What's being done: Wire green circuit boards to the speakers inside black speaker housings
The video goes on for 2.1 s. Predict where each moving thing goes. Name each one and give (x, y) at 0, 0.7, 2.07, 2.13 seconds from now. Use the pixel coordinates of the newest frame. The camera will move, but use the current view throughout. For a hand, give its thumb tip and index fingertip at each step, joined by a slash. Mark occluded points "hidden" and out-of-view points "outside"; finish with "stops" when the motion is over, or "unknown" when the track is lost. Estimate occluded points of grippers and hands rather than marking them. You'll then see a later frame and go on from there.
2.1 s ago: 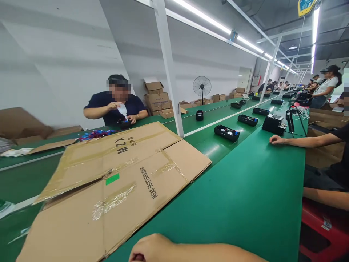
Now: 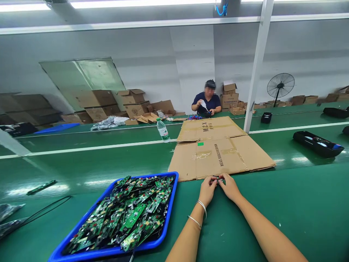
left hand: (217, 179)/(218, 179) (217, 179)/(217, 179) (225, 184)/(220, 179) (226, 185)/(221, 179)
right hand: (217, 179)/(218, 180) (217, 179)/(218, 179) (225, 174)/(223, 171) (224, 174)/(223, 173)

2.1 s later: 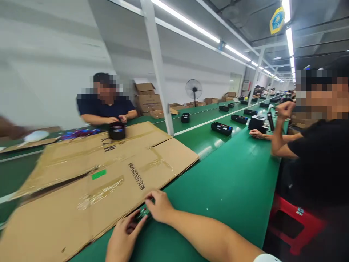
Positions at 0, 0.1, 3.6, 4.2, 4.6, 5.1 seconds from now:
green circuit board: (143, 213) (143, 214) outside outside outside outside
black speaker housing: (117, 131) (117, 131) (173, 245) (182, 243) stops
right hand: (148, 201)/(145, 200) (147, 202)/(145, 202) outside outside (123, 258)/outside outside

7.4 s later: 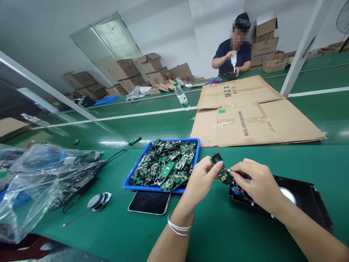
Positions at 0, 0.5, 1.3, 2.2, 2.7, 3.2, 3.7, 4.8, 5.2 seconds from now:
green circuit board: (221, 169) (221, 173) (219, 184) (251, 202) (255, 190) (260, 193) (261, 196) (255, 197) (253, 190)
left hand: (223, 163)/(220, 173) (223, 175)/(220, 185) (224, 187)/(223, 194) (259, 207)/(257, 199) (257, 193)/(258, 184) (256, 195)/(261, 183) (261, 200)/(269, 190) (256, 203)/(263, 199) (255, 195)/(258, 187)
right hand: (234, 171)/(232, 179) (230, 174)/(230, 183) (228, 183)/(227, 193) (272, 196)/(268, 199) (279, 188)/(274, 189) (268, 198)/(265, 201) (268, 198)/(263, 199) (267, 194)/(261, 189) (276, 189)/(276, 189)

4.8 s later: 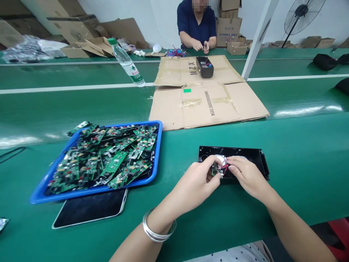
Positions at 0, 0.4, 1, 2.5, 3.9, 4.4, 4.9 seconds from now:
black speaker housing: (205, 67) (205, 67) (205, 67) (205, 67) (205, 67) (200, 78) (201, 102)
left hand: (219, 174)/(225, 169) (219, 168)/(221, 161) (219, 166)/(224, 157) (219, 162)/(210, 175) (199, 146)/(201, 151) (194, 146)/(199, 149) (193, 145)/(198, 143)
right hand: (228, 165)/(224, 163) (235, 159)/(235, 159) (229, 167)/(225, 169) (225, 184)/(225, 152) unknown

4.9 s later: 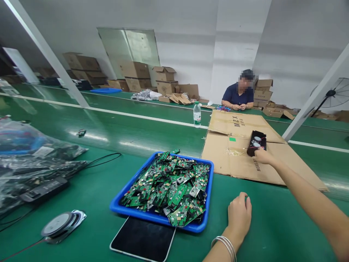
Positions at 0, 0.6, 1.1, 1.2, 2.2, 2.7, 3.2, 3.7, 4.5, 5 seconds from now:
black speaker housing: (259, 156) (260, 186) (293, 252) (290, 252) outside outside (293, 255) (309, 261) stops
green circuit board: (174, 152) (174, 152) (174, 152) (174, 152) (186, 153) (205, 144) (226, 188) (220, 213) (231, 227) (234, 221)
left hand: (247, 198)/(249, 197) (239, 188)/(243, 186) (261, 202)/(265, 209) (261, 204)/(265, 209) (192, 146)/(189, 144) (214, 145)/(209, 145) (235, 196)/(228, 182) (225, 216)/(222, 199) (240, 238)/(231, 222) (235, 234)/(233, 210)

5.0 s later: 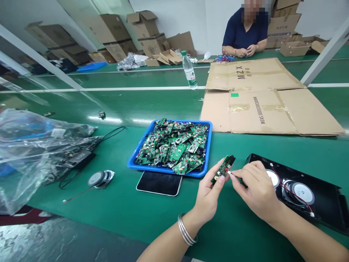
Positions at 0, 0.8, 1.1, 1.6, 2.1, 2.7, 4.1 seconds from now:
black speaker housing: (294, 192) (294, 192) (294, 192) (294, 192) (294, 192) (289, 185) (305, 185)
green circuit board: (224, 168) (232, 171) (228, 167) (230, 168) (231, 168) (261, 200) (303, 177)
left hand: (223, 177)/(224, 160) (225, 181)/(230, 169) (222, 172)/(224, 165) (225, 178)/(227, 169) (225, 176)/(227, 171) (262, 202)/(256, 193) (292, 181)/(300, 174)
right hand: (233, 174)/(233, 180) (234, 174)/(236, 187) (233, 175)/(234, 183) (234, 175)/(235, 186) (235, 174)/(233, 186) (315, 193)/(296, 192) (287, 182)/(283, 186)

